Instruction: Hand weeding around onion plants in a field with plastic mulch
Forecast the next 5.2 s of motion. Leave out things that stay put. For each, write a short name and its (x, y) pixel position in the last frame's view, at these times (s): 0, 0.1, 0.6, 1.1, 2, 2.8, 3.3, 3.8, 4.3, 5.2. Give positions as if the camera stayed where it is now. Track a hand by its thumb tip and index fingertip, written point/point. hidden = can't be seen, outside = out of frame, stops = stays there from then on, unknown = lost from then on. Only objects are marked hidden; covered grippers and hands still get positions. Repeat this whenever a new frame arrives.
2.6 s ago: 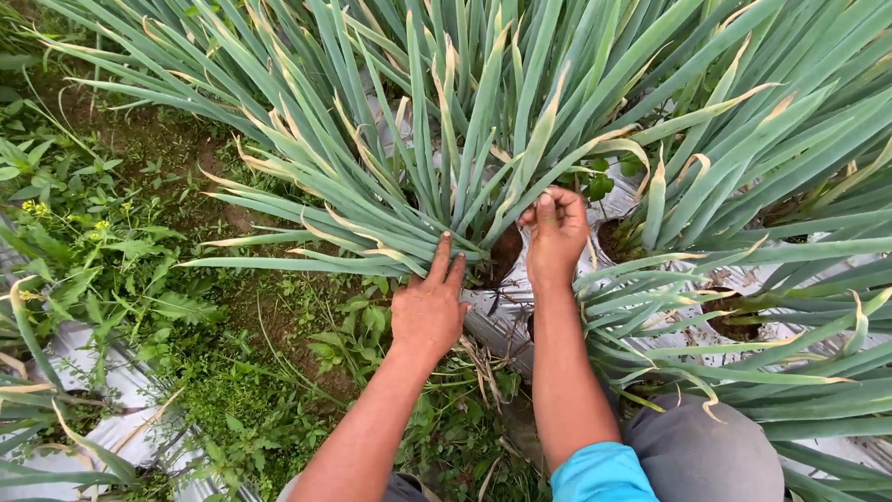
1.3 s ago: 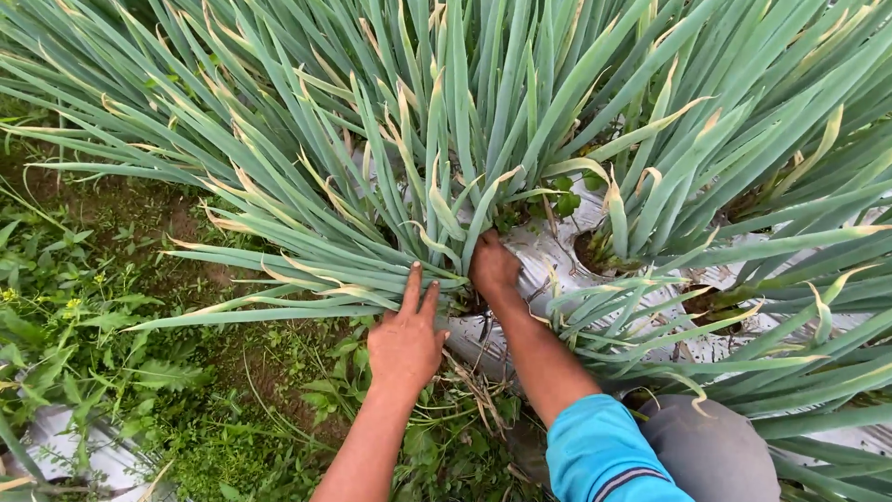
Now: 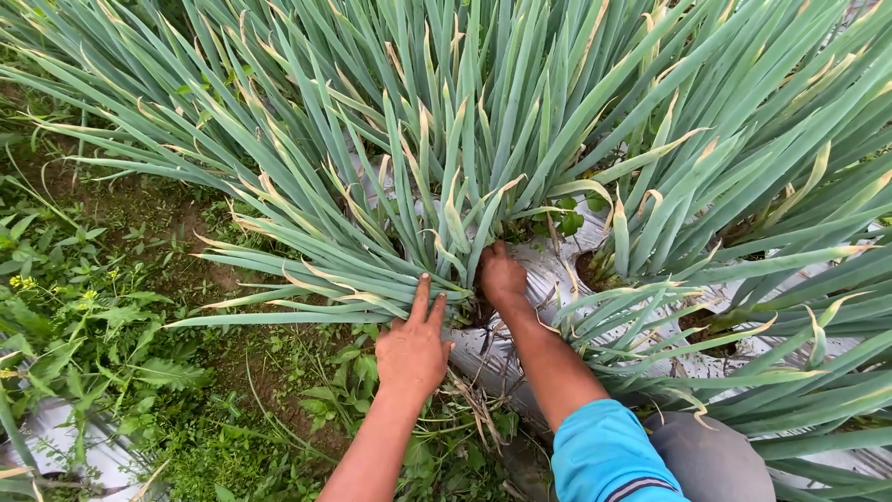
right hand: (485, 268)/(486, 261) (487, 268)/(488, 263) (498, 312)/(501, 311) (452, 449)/(447, 451) (516, 245)/(517, 247) (535, 247)/(543, 250) (535, 232)/(543, 232) (538, 232)/(543, 241) (555, 234)/(553, 235) (537, 210)/(537, 202)

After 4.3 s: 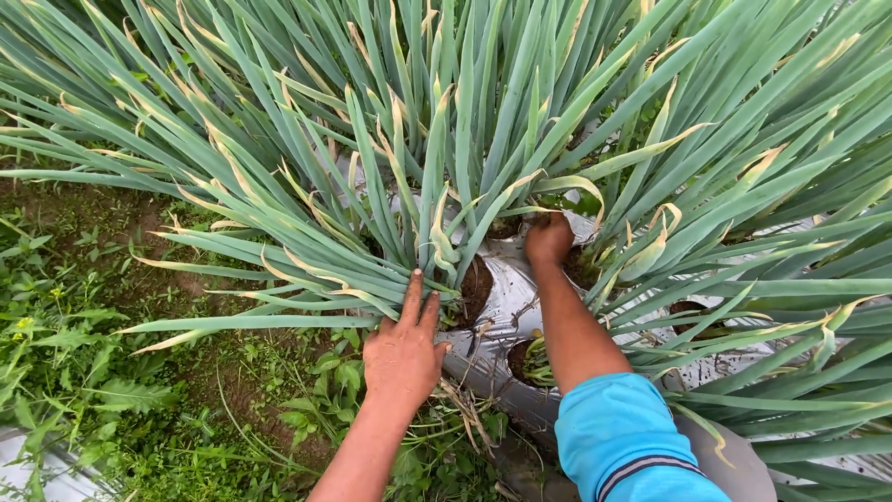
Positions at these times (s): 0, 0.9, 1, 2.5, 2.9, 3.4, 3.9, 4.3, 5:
green onion clump: (393, 258) (395, 258) (395, 257) (394, 255) (404, 256) (401, 261) (399, 257) (405, 261) (427, 274)
broad-leaved green weed: hidden hidden hidden hidden (536, 218) (538, 231) (551, 210) (551, 222) (492, 380)
left hand: (444, 349)/(433, 302) (451, 348)/(434, 292) (451, 348)/(435, 292) (453, 348)/(439, 291) (463, 357)/(454, 306) (460, 365)/(450, 311) (463, 361)/(454, 300) (466, 370)/(457, 309) (457, 427)/(464, 386)
right hand: (542, 225)/(539, 225) (522, 199)/(522, 191) (520, 196)/(520, 188) (543, 202)/(549, 189) (528, 244)/(530, 243) (528, 258)/(549, 206) (534, 232)/(535, 226) (536, 261)/(528, 263) (479, 397)/(476, 401)

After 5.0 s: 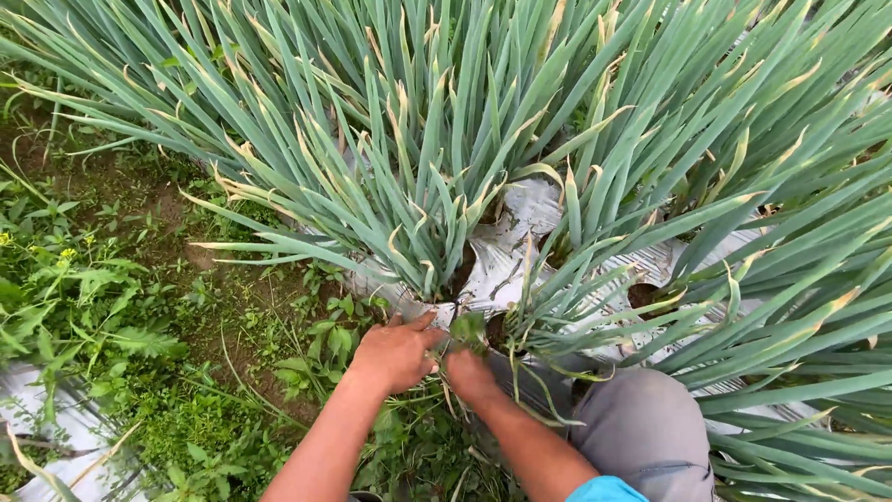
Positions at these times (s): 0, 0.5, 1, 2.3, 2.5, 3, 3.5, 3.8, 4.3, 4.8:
green onion clump: (418, 234) (418, 234) (418, 234) (418, 234) (418, 234) (418, 234) (418, 234) (419, 236) (431, 226) (469, 214)
broad-leaved green weed: (468, 332) (435, 349) hidden hidden hidden hidden hidden hidden hidden hidden
left hand: (435, 367)/(444, 337) (415, 376)/(418, 342) (418, 374)/(422, 335) (397, 324)/(364, 281) (396, 321)/(362, 275) (397, 317)/(361, 271) (395, 315)/(361, 275) (395, 299)/(356, 255) (415, 294)/(414, 261) (383, 287)/(386, 277)
right hand: (459, 369)/(456, 373) (447, 357)/(441, 347) (462, 394)/(444, 373) (453, 397)/(406, 361) (400, 408)/(408, 359) (443, 390)/(392, 368) (442, 365)/(393, 359) (430, 374)/(403, 346) (404, 330)/(401, 330) (444, 284)/(434, 267)

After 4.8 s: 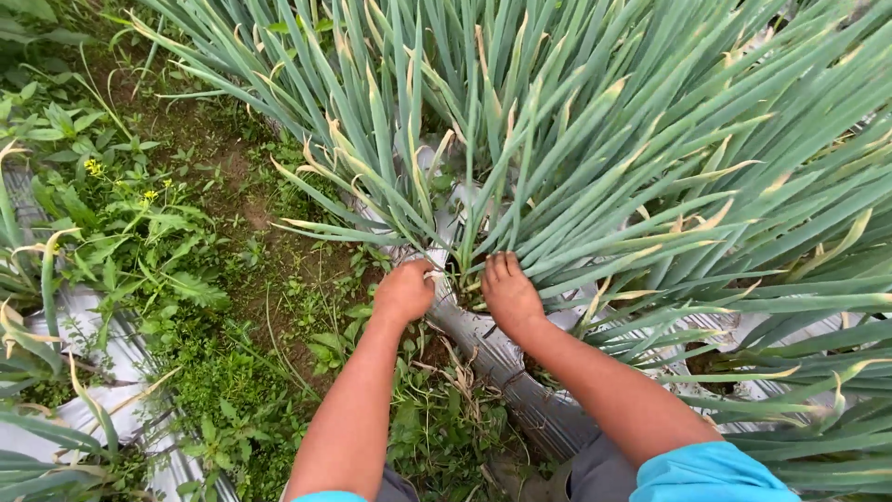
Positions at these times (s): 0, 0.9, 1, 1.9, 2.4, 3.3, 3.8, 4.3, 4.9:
green onion clump: (537, 230) (531, 231) (532, 232) (491, 249) (491, 249) (491, 249) (468, 248) stops
left hand: (433, 285)/(437, 275) (442, 296)/(439, 296) (441, 294)/(441, 296) (390, 352)/(388, 353) (416, 383)/(422, 359) (468, 337)/(479, 296) stops
right hand: (495, 295)/(487, 275) (488, 297)/(483, 279) (488, 297)/(483, 279) (464, 374)/(456, 374) (506, 375)/(503, 365) (504, 334)/(493, 298) (495, 317)/(498, 293) (497, 312)/(494, 313) (474, 398)/(473, 382)

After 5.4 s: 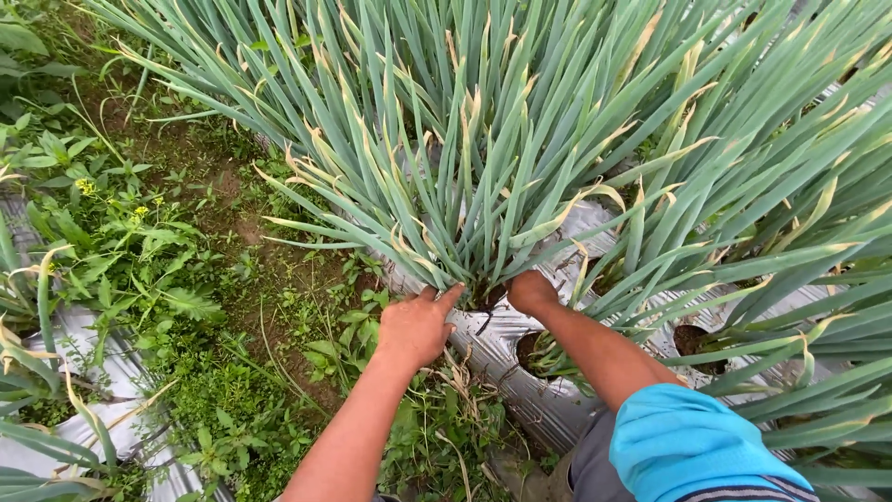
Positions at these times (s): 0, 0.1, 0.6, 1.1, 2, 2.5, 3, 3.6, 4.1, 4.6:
green onion clump: (460, 241) (458, 244) (459, 236) (458, 235) (461, 239) (461, 236) (462, 240) (439, 244) (423, 218) (421, 220)
left hand: (453, 329)/(461, 290) (453, 328)/(462, 288) (459, 321)/(467, 281) (458, 321)/(467, 281) (457, 322)/(465, 283) (456, 322)/(464, 284) (456, 323)/(462, 286) (487, 333)/(496, 287) (481, 292)/(474, 246) (475, 290)/(471, 249)
right hand: (514, 291)/(521, 296) (510, 287)/(516, 293) (496, 286)/(503, 288) (495, 293)/(502, 292) (502, 339)/(507, 335) (489, 357)/(481, 351) (508, 333)/(513, 325) (484, 302)/(486, 265) (522, 243)/(523, 238) (516, 211)/(508, 229)

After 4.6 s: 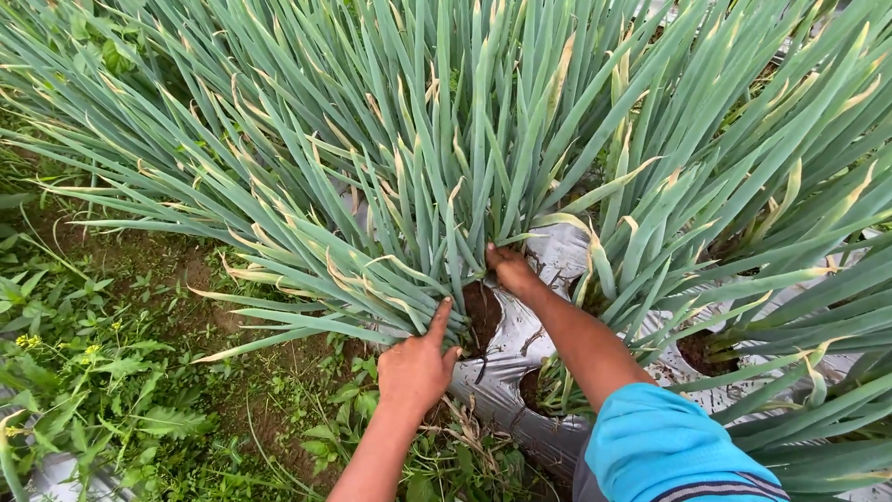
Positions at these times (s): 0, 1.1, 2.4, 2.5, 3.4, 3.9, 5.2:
withered onion leaf: hidden hidden (514, 280) (501, 305) hidden hidden hidden
withered onion leaf: hidden hidden hidden hidden hidden (506, 321) (525, 320)
right hand: (489, 242)/(487, 261) (501, 404)/(527, 399) (516, 268)/(513, 265) (510, 304)/(502, 304) (509, 267)/(509, 271) (504, 312)/(516, 312) (517, 295)/(517, 291)

